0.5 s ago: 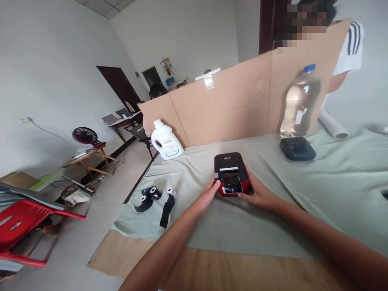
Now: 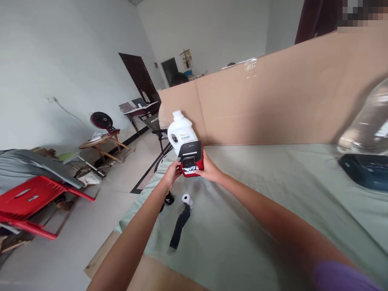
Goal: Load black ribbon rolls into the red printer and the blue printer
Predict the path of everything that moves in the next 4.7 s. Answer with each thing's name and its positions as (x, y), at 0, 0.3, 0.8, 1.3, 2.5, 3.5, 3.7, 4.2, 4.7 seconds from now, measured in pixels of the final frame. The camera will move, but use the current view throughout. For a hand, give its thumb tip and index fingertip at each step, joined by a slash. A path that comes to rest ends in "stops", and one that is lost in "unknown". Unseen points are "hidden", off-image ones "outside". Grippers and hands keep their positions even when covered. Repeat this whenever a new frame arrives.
small dark blue printer: (366, 171) (366, 171) (366, 171) (355, 164) (270, 199) stops
left hand: (181, 163)/(185, 163) (181, 163)/(184, 163) (247, 204)/(251, 192) (334, 290)/(328, 252) outside (263, 202)/(260, 206) (262, 202)/(259, 206) (263, 201)/(259, 207) (265, 203)/(259, 208)

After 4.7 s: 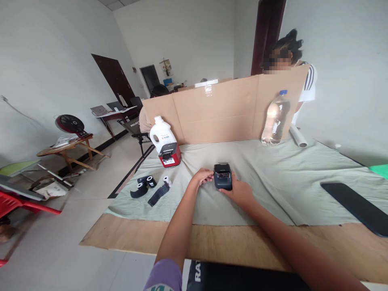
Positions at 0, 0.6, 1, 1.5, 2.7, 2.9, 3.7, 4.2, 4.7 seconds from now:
black ribbon roll with long tail: (167, 183) (167, 183) (167, 183) (167, 183) (167, 183) (167, 183) (167, 183) (166, 182) (205, 168)
thin black ribbon roll: hidden hidden hidden hidden (222, 170) (215, 171) (172, 177) stops
left hand: (216, 174)/(212, 177) (213, 175)/(215, 172) (213, 175)/(216, 169) (213, 173)/(215, 163) (213, 173)/(220, 173) (212, 173)/(219, 172) (209, 169)/(215, 167) (209, 169)/(215, 166) (211, 164)/(212, 162)
right hand: (221, 189)/(233, 172) (221, 189)/(232, 172) (221, 187)/(232, 168) (222, 186)/(231, 168) (227, 167)/(225, 167) (227, 171)/(225, 171) (173, 175)/(172, 174) (167, 182)/(166, 180) (206, 165)/(200, 160)

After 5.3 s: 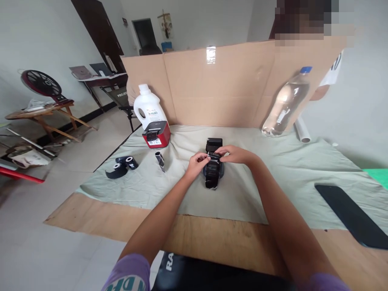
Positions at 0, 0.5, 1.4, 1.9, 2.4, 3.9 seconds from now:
left hand: (210, 157)/(209, 159) (204, 154)/(204, 149) (211, 173)/(215, 169) (212, 178)/(216, 172) (212, 177)/(216, 171) (208, 178)/(208, 157)
right hand: (220, 159)/(214, 157) (217, 157)/(213, 156) (219, 152)/(218, 148) (215, 158)/(214, 151) (216, 159)/(214, 152) (219, 158)/(218, 151)

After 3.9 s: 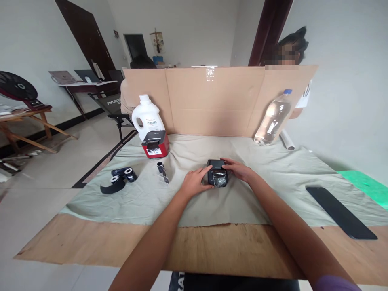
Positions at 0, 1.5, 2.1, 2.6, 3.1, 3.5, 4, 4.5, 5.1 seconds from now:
red and black printer: (156, 145) (156, 145) (157, 144) (161, 136) (213, 167) (216, 171) stops
small dark blue printer: (217, 173) (267, 154) stops
left hand: (213, 187)/(212, 166) (256, 154)/(256, 145) (141, 141)/(138, 138) unknown
right hand: (222, 166)/(219, 159) (282, 144)/(272, 150) (181, 147)/(181, 140) (155, 145)/(174, 125) unknown

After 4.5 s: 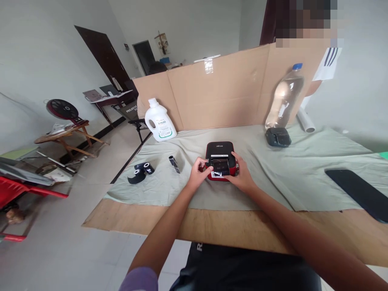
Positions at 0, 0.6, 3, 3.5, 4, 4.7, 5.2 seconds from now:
red and black printer: (221, 161) (220, 161) (214, 154) (214, 154) (219, 159) stops
thin black ribbon roll: (173, 162) (173, 162) (173, 164) (163, 155) (218, 153) (220, 156) hidden
right hand: (224, 174)/(231, 153) (225, 173)/(233, 150) (168, 161)/(171, 158) (167, 153)/(169, 150) (224, 153)/(220, 152) (233, 131)/(234, 134) (232, 150)/(230, 139)

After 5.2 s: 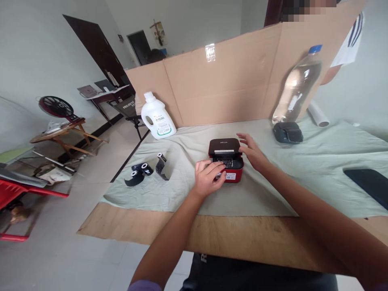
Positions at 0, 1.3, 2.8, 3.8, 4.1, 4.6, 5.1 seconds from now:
left hand: (223, 172)/(225, 168) (212, 165)/(213, 156) (211, 156)/(212, 147) (211, 150)/(212, 148) (213, 154)/(212, 148) (213, 156)/(212, 148) (211, 151)/(212, 148)
right hand: (238, 149)/(235, 137) (241, 151)/(236, 142) (239, 153)/(237, 142) (240, 151)/(235, 142) (239, 155)/(234, 143) (239, 157)/(231, 143) (240, 152)/(235, 142)

